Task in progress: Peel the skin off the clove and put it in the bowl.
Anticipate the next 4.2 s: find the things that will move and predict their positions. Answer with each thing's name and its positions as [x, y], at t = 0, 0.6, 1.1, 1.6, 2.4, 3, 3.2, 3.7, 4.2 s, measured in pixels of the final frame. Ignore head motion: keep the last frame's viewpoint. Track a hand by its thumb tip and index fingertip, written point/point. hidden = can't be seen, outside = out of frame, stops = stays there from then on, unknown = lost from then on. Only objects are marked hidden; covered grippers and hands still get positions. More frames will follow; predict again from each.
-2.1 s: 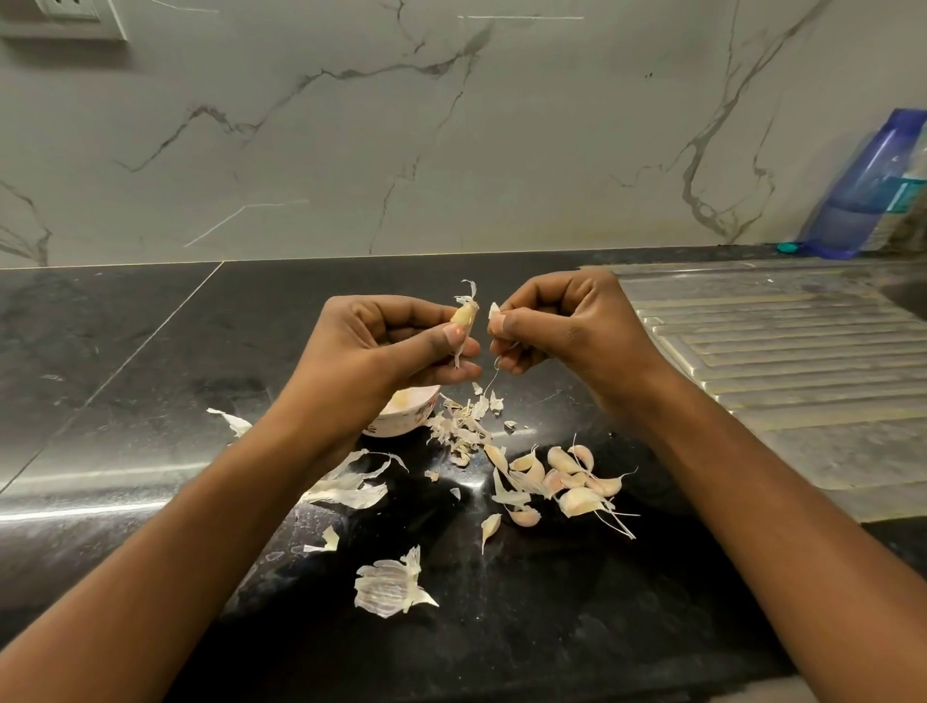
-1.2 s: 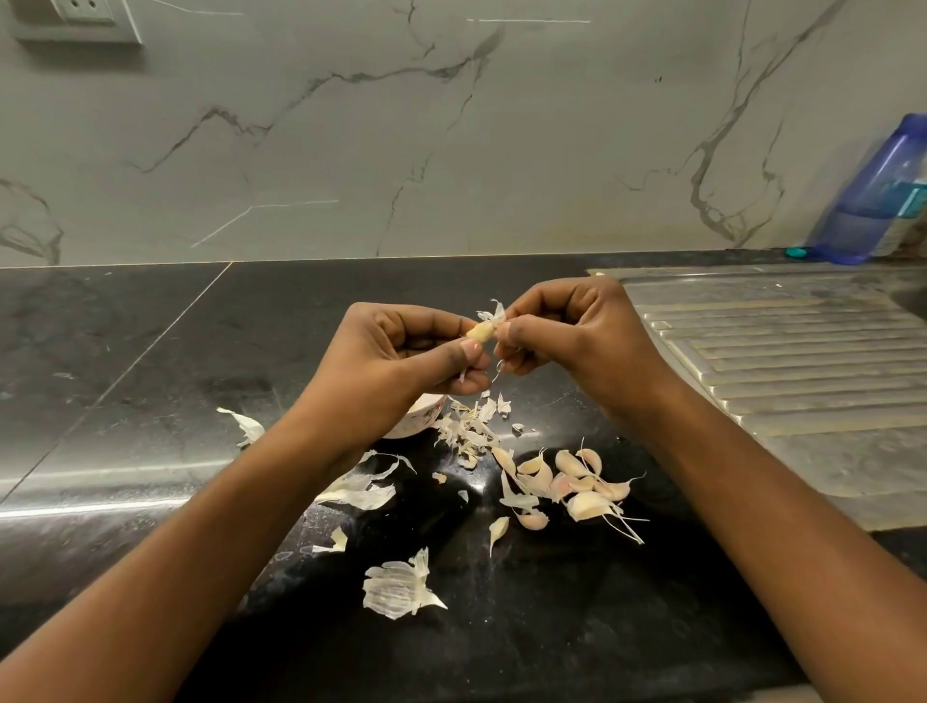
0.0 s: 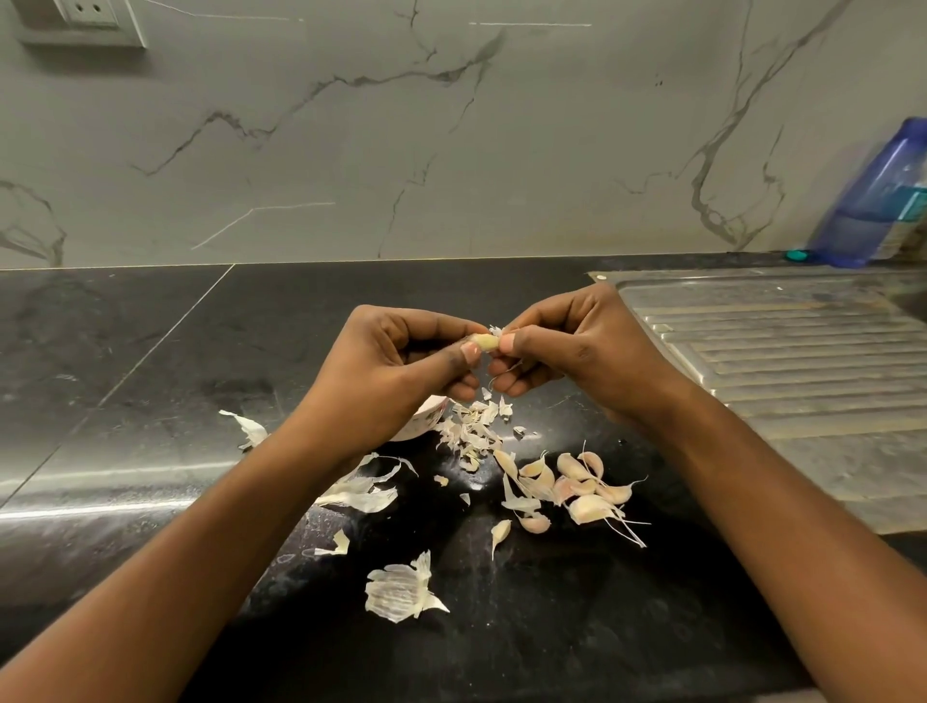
plump garlic clove: [485, 342] [485, 326] [475, 331] [468, 328] [462, 321] [473, 331] [476, 334] [471, 342] [474, 345]
left hand: [471, 353]/[487, 335] [469, 343]/[476, 312] [466, 342]/[469, 319] [443, 332]/[455, 310] [454, 337]/[454, 307] [463, 348]/[467, 318] [460, 346]/[465, 324] [471, 354]/[471, 332] [466, 358]/[469, 341]
right hand: [508, 342]/[498, 348] [512, 324]/[499, 337] [512, 329]/[501, 338] [522, 320]/[511, 332] [549, 298]/[540, 318] [513, 355]/[495, 354] [499, 345]/[490, 351] [493, 345]/[485, 348] [494, 353]/[487, 355]

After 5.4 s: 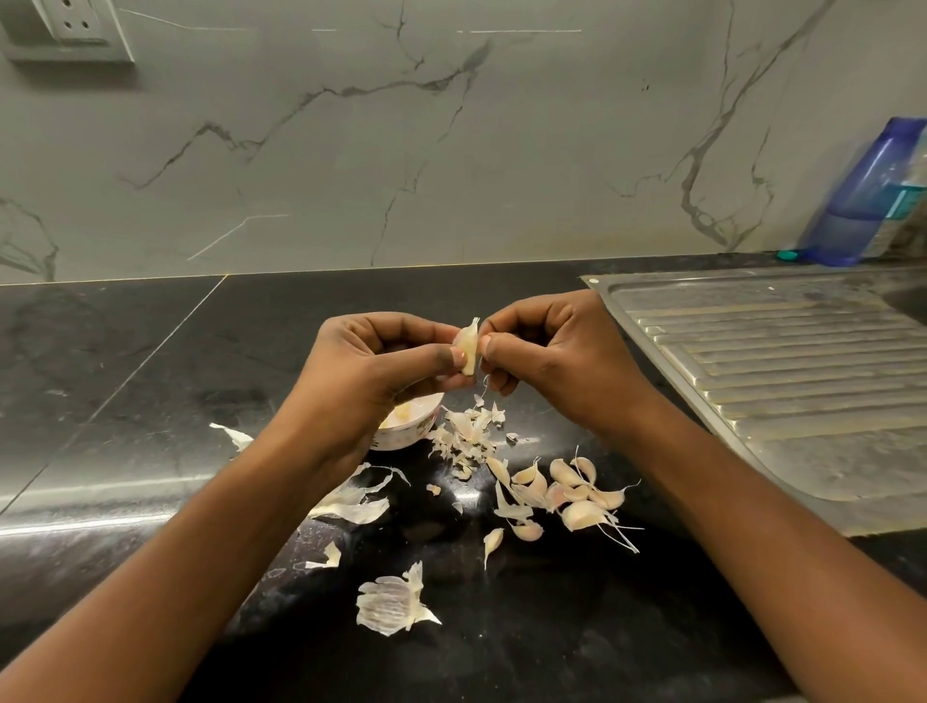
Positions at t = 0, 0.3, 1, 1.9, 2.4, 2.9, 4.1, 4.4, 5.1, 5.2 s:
plump garlic clove: [466, 348] [469, 348] [463, 342] [473, 336] [456, 323] [427, 324] hidden hidden hidden hidden
slender garlic clove: [497, 470] [497, 470] [497, 470] [497, 470] [497, 470] [497, 470] [494, 471] [491, 385] [471, 358] [470, 356]
left hand: [456, 363]/[460, 344] [451, 362]/[460, 341] [451, 356]/[462, 340] [461, 359]/[458, 334] [440, 333]/[450, 297] [415, 324]/[424, 316] [459, 367]/[456, 376] [455, 362]/[455, 373] [462, 370]/[462, 357] [461, 370]/[464, 354]
right hand: [487, 344]/[478, 347] [492, 329]/[484, 334] [502, 321]/[496, 328] [499, 326]/[484, 327] [510, 314]/[504, 321] [495, 359]/[483, 358] [493, 474]/[507, 462] [496, 389]/[501, 382] [494, 357]/[483, 350] [492, 355]/[485, 354]

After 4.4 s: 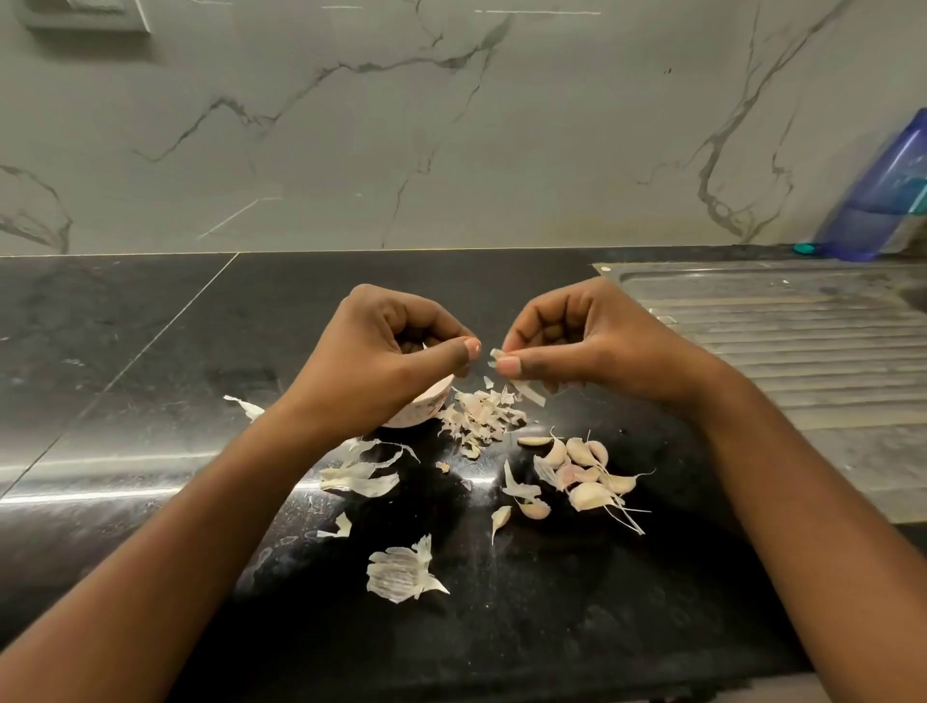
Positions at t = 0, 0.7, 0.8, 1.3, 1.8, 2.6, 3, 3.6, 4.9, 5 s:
slender garlic clove: [504, 364] [486, 336] [485, 335] [484, 336] [482, 339] [480, 338] [482, 340] [483, 329] [481, 335] [481, 336]
left hand: [469, 341]/[468, 352] [476, 349]/[476, 336] [475, 348]/[478, 333] [472, 346]/[476, 334] [472, 348]/[476, 337] [470, 347]/[473, 331] [472, 351]/[475, 337] [474, 342]/[477, 322] [472, 352]/[469, 331] [473, 352]/[470, 334]
right hand: [509, 369]/[513, 363] [507, 337]/[496, 331] [506, 336]/[498, 335] [502, 334]/[496, 335] stops

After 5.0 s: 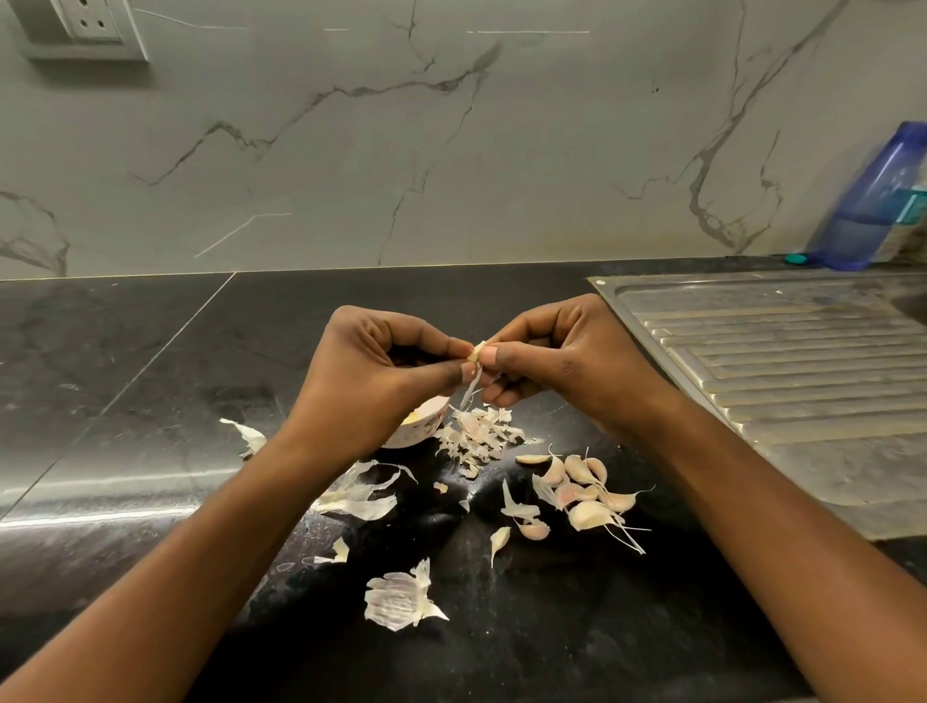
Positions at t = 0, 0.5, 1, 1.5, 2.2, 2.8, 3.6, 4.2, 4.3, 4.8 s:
left hand: [468, 372]/[465, 353] [463, 360]/[468, 337] [464, 358]/[469, 344] [448, 345]/[460, 335] [464, 362]/[467, 351] [457, 356]/[463, 344] stops
right hand: [491, 356]/[486, 357] [500, 344]/[493, 347] [494, 355]/[489, 359] [509, 362]/[496, 360] [488, 366]/[484, 368] stops

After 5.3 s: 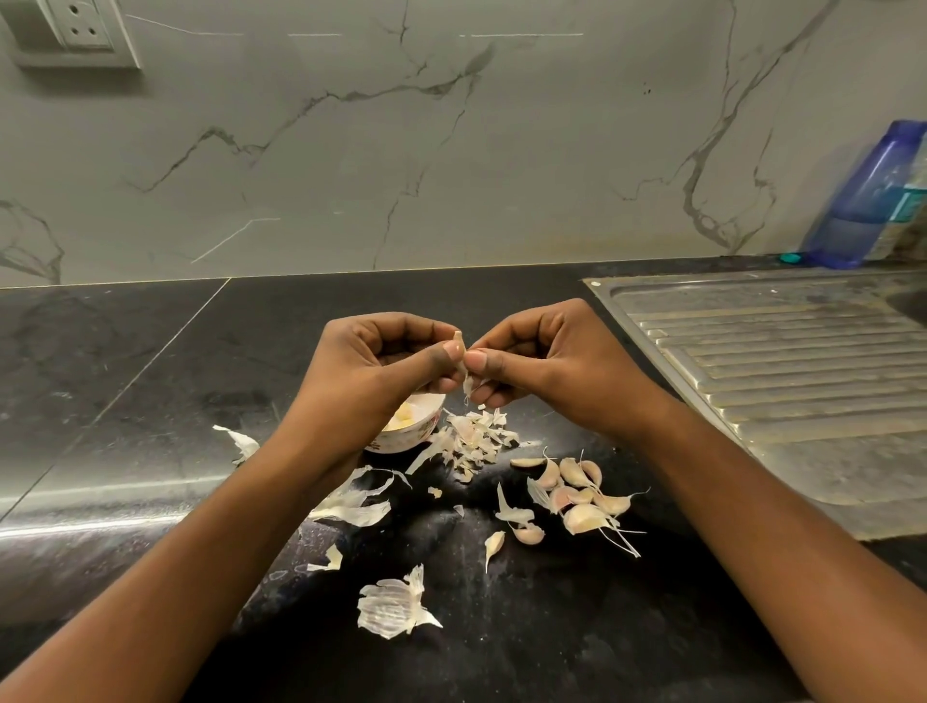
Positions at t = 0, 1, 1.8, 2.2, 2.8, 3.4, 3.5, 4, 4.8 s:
slender garlic clove: [461, 349] [449, 331] [458, 347] [467, 349] [462, 349] [469, 356] [468, 356] [466, 356] [449, 331]
left hand: [452, 354]/[454, 339] [433, 339]/[447, 323] [442, 354]/[456, 335] [449, 352]/[462, 337] [449, 359]/[452, 341] [453, 363]/[464, 345] [455, 364]/[464, 345] [471, 367]/[467, 348] [439, 350]/[447, 327]
right hand: [480, 360]/[473, 358] [483, 354]/[478, 349] [483, 365]/[474, 364] [482, 369]/[476, 369] [478, 372]/[473, 362] [487, 356]/[479, 357] [487, 355]/[479, 356] [480, 357]/[476, 358] [505, 352]/[499, 341]

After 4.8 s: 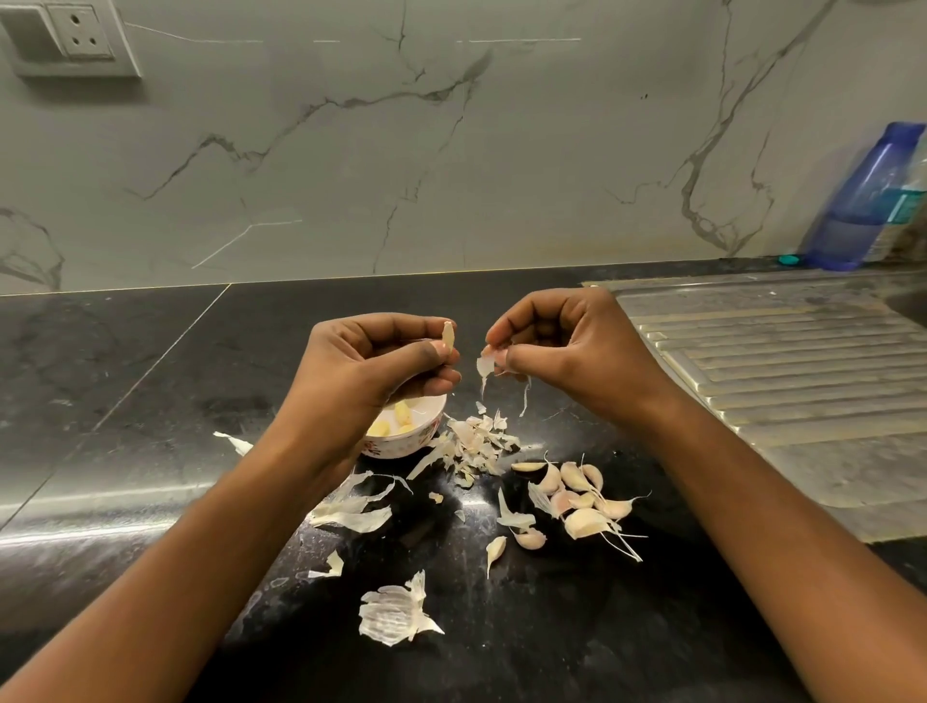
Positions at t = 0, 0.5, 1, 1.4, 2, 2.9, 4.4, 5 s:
slender garlic clove: [449, 336] [461, 358] [462, 357] [461, 354] [463, 356] [468, 358] [468, 357] [468, 364]
left hand: [439, 355]/[447, 332] [465, 371]/[455, 348] [460, 376]/[455, 353] [458, 370]/[450, 348] [462, 374]/[454, 352] [472, 373]/[463, 358] [465, 371]/[459, 359] [468, 378]/[461, 366]
right hand: [505, 357]/[499, 346] [481, 361]/[476, 359] [482, 363]/[473, 359] [480, 364]/[471, 357] [485, 361]/[475, 359] [487, 362]/[481, 360] [488, 356]/[481, 359] [485, 367]/[478, 365]

